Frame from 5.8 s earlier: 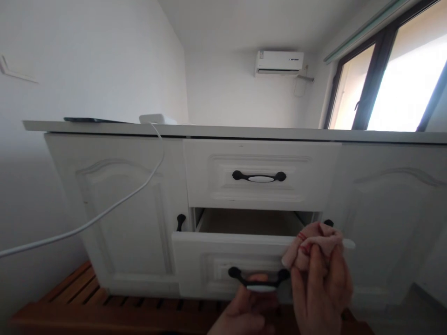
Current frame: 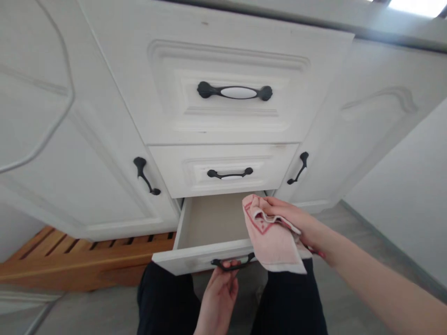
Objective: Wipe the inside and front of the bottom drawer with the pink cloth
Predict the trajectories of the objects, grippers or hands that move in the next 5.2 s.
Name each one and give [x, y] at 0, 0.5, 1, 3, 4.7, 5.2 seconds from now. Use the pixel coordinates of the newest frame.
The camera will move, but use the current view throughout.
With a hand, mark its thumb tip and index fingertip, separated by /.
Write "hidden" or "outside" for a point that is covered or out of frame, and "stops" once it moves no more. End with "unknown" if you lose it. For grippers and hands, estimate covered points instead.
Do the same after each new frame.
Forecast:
pink cloth: [272, 237] [220, 254] [175, 268] [236, 204] [133, 314] [217, 243]
white drawer with black handle: [230, 256] [228, 267] [225, 278] [229, 279] [224, 278] [220, 283]

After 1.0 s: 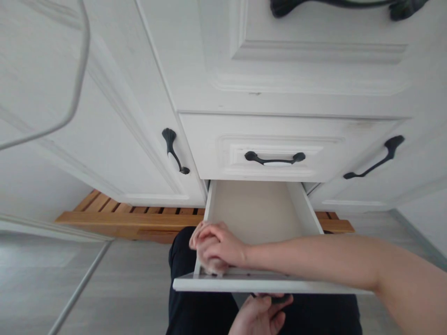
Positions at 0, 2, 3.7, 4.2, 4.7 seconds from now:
pink cloth: [207, 251] [267, 192] [174, 304] [255, 237] [295, 205]
left hand: [268, 297]/[272, 292] [271, 293]/[280, 294] stops
right hand: [204, 248]/[200, 241] [265, 186]/[276, 183] [188, 306]/[165, 324] unknown

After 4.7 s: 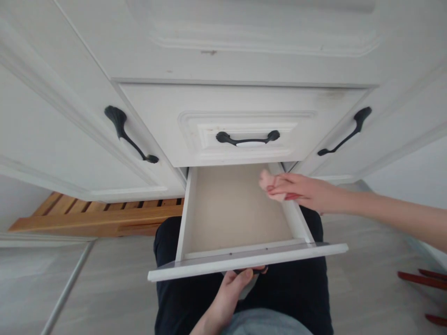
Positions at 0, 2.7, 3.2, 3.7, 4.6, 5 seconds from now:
pink cloth: [274, 186] hidden [282, 239] [189, 251] [332, 250] [242, 243]
white drawer with black handle: [248, 262] [244, 264] [246, 263] [246, 263] [246, 251] [245, 204]
left hand: [252, 268]/[261, 267] [250, 270]/[256, 269] [252, 269]/[259, 266] [251, 269]/[257, 267] [251, 258]/[260, 257] [246, 209]/[252, 207]

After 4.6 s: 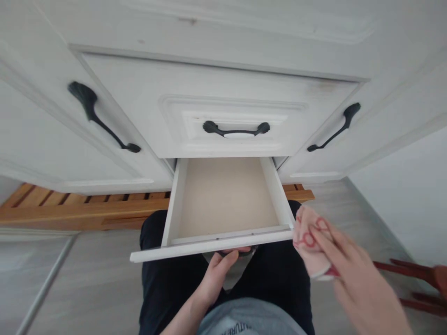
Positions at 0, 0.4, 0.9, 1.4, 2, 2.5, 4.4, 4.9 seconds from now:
pink cloth: [313, 242] [226, 236] [280, 166] [182, 170] [183, 177] [265, 170] [269, 180] [326, 188]
white drawer with black handle: [229, 244] [230, 192] [226, 174] stops
left hand: [236, 250]/[245, 249] [233, 202]/[239, 200] [229, 176]/[233, 178] [231, 240]/[231, 243] [224, 236]/[225, 238] [225, 235]/[225, 240] [227, 237]/[227, 242] unknown
right hand: [326, 259]/[314, 227] [247, 233]/[229, 219] [275, 184]/[288, 163] [189, 177]/[167, 170] [183, 188]/[164, 183] [271, 175]/[253, 173] [274, 184]/[257, 188] [331, 189]/[321, 185]

